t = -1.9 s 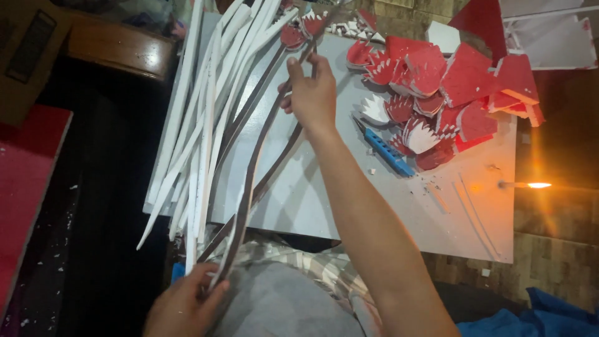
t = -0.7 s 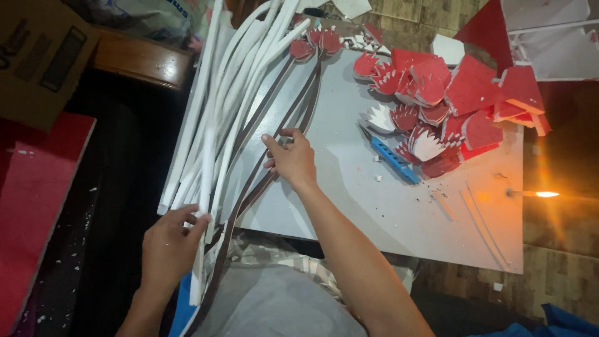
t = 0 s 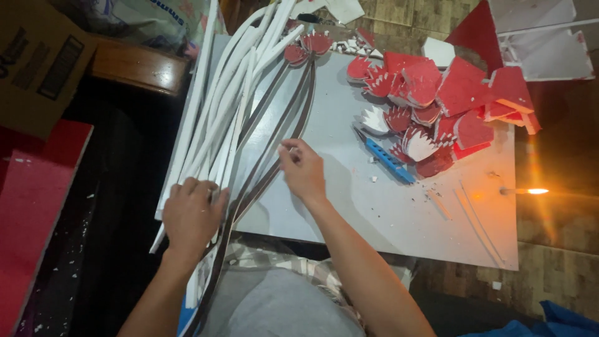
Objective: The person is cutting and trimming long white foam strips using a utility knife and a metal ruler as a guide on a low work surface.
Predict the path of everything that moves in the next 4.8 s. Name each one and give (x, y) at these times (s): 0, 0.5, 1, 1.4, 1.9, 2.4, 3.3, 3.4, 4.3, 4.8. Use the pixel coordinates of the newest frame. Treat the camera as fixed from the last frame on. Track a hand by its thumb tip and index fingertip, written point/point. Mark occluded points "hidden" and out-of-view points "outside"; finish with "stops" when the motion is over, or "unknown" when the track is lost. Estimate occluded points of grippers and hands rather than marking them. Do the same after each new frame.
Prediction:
long brown-and-white foam strip: hidden (211, 131) (294, 135) (414, 109) (385, 190) (377, 196) (375, 204) (378, 199) (411, 125) (391, 134)
foam flower with long brown stem: (252, 174) (252, 174) (252, 174) (252, 174) (267, 155) (249, 149) (245, 154) stops
left hand: (227, 191)/(212, 188) (187, 181)/(180, 175) (253, 218)/(258, 209) (256, 220)/(255, 195) (246, 210)/(248, 189) (233, 208)/(234, 188) (236, 208)/(238, 189) (235, 208)/(236, 189) (228, 244)/(226, 211) (244, 257)/(240, 231)
right hand: (282, 151)/(282, 146) (296, 160)/(290, 156) (309, 144)/(289, 140) (412, 153)/(413, 137) (393, 239)/(386, 228) (383, 235)/(380, 224) (381, 232)/(383, 218) (383, 226)/(384, 213) (403, 134)/(406, 124) (375, 145)/(385, 133)

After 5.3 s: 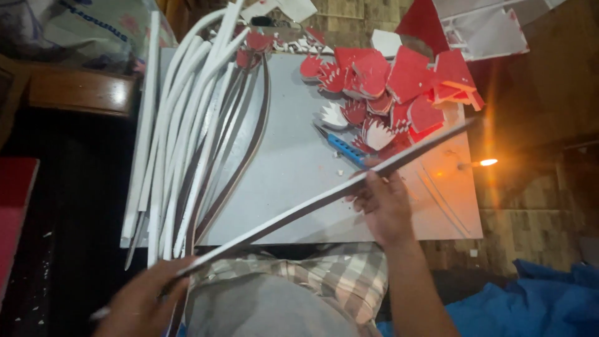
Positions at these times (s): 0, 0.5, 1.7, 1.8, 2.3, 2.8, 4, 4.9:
long brown-and-white foam strip: (295, 213) (224, 208) (203, 195) (200, 193) (175, 185) (175, 188) (170, 196) (169, 196)
blue utility knife: (344, 149) (344, 149) (346, 158) (348, 157) (357, 156) (394, 192) (351, 218) (346, 211)
left hand: (186, 288)/(198, 260) (271, 210)/(283, 199) (322, 215)/(331, 193) (335, 213)/(342, 197) (304, 194)/(316, 182) (298, 191)/(307, 182) (308, 184)/(308, 178) (323, 180)/(327, 176)
right hand: (373, 177)/(368, 164) (336, 200)/(333, 193) (352, 167)/(355, 156) (350, 168)/(356, 155) (356, 166)/(359, 158) (381, 201)/(385, 190) (340, 232)/(343, 205) (341, 230)/(342, 203)

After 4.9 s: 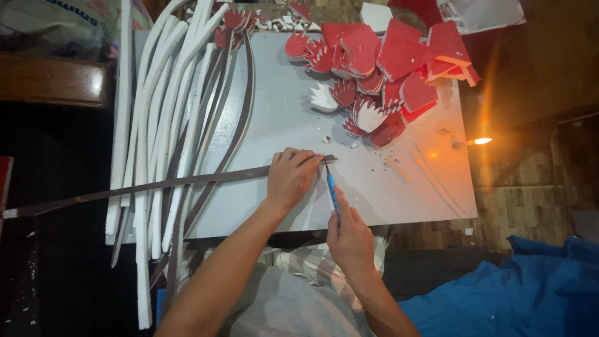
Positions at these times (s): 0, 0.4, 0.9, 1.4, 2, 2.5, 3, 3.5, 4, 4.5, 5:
long brown-and-white foam strip: (154, 185) (157, 184) (156, 182) (157, 182) (158, 182) (158, 183) (160, 183) (169, 191) (238, 243) (245, 228) (217, 134)
blue utility knife: (333, 194) (332, 191) (341, 192) (331, 190) (330, 191) (330, 189) (345, 201) (362, 145) (331, 128) (360, 89) (317, 132)
left hand: (316, 162)/(320, 158) (316, 161)/(320, 157) (320, 160)/(318, 157) (318, 162)/(319, 156) (320, 160)/(318, 156) (320, 160)/(318, 156) (319, 161)/(318, 152) (318, 163)/(323, 158) (308, 158)/(300, 128) (266, 207)/(267, 188) (225, 75)/(220, 68)
right hand: (336, 213)/(336, 186) (336, 213)/(336, 186) (340, 210)/(344, 190) (331, 208)/(336, 180) (332, 207)/(335, 181) (330, 205)/(333, 179) (342, 220)/(348, 193) (344, 148)/(351, 148) (307, 140)/(320, 141) (330, 100)/(346, 101) (290, 148)/(307, 147)

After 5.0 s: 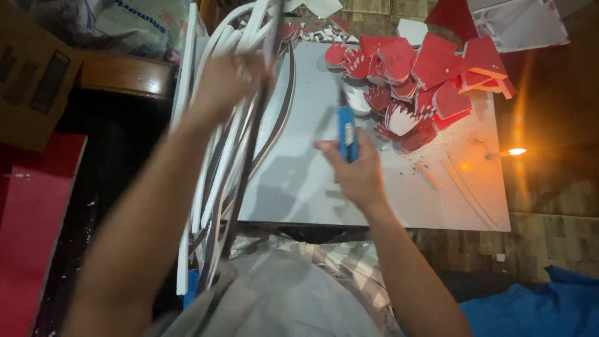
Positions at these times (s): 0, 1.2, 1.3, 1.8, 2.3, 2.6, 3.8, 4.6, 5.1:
long brown-and-white foam strip: (255, 131) (389, 221) (379, 234) (377, 240) (371, 228) (371, 223) (367, 223) (363, 218) (364, 216)
blue utility knife: (347, 134) (441, 308) (437, 311) (441, 320) (469, 311) (403, 196) (328, 134) stops
left hand: (268, 79)/(264, 73) (281, 156)/(282, 139) (269, 150)/(271, 136) (312, 138)/(305, 123) (319, 132)/(311, 118) stops
right hand: (321, 146)/(336, 148) (429, 330)/(424, 303) (427, 334)/(422, 308) (438, 326)/(428, 315) (466, 317)/(473, 298) (401, 214)/(401, 202) (333, 149)/(333, 130) (330, 146)/(330, 129) (328, 145)/(329, 129)

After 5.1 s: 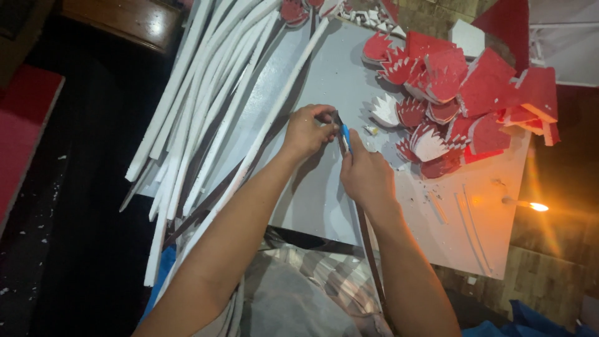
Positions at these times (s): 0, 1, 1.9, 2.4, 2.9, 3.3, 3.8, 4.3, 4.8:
long brown-and-white foam strip: (365, 236) (364, 232) (364, 240) (359, 233) (358, 235) (357, 236) (356, 226) stops
blue utility knife: (347, 138) (338, 147) (352, 187) (345, 178) (349, 194) (351, 205) (354, 189) (355, 195) (361, 210)
left hand: (334, 128)/(334, 112) (333, 126)/(331, 111) (336, 126)/(329, 108) (339, 131)/(341, 123) stops
right hand: (348, 156)/(351, 133) (349, 158)/(351, 137) (355, 185)/(358, 164) (352, 179)/(355, 159) (355, 191)/(358, 170) (358, 204)/(361, 183) (354, 186)/(357, 164) (359, 196)/(359, 174) (362, 209)/(363, 186)

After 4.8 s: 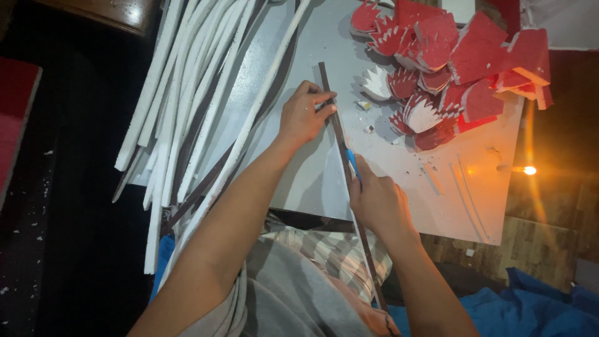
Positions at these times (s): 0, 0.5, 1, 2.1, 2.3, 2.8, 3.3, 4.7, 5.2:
long brown-and-white foam strip: (353, 198) (353, 201) (345, 189) (345, 192) (345, 193) (345, 191) (350, 165) outside (165, 209)
blue utility knife: (353, 163) (359, 179) (360, 165) (384, 237) (414, 219) (427, 221) stops
short white foam offcut: hidden hidden hidden hidden (345, 102) (345, 102) (345, 102) (401, 271) hidden
left hand: (335, 109)/(334, 98) (335, 108)/(334, 96) (338, 116)/(337, 103) (334, 119)/(336, 104) (336, 118)/(336, 98) (333, 113)/(331, 95) (341, 130)/(336, 124) (225, 11)/(234, 3) (240, 181)/(233, 148)
right hand: (358, 181)/(358, 160) (359, 195)/(360, 173) (350, 174)/(353, 153) (374, 243)/(378, 213) (396, 220)/(401, 194) (343, 190)/(354, 182) (346, 182)/(357, 173) (414, 302)/(411, 292) unknown

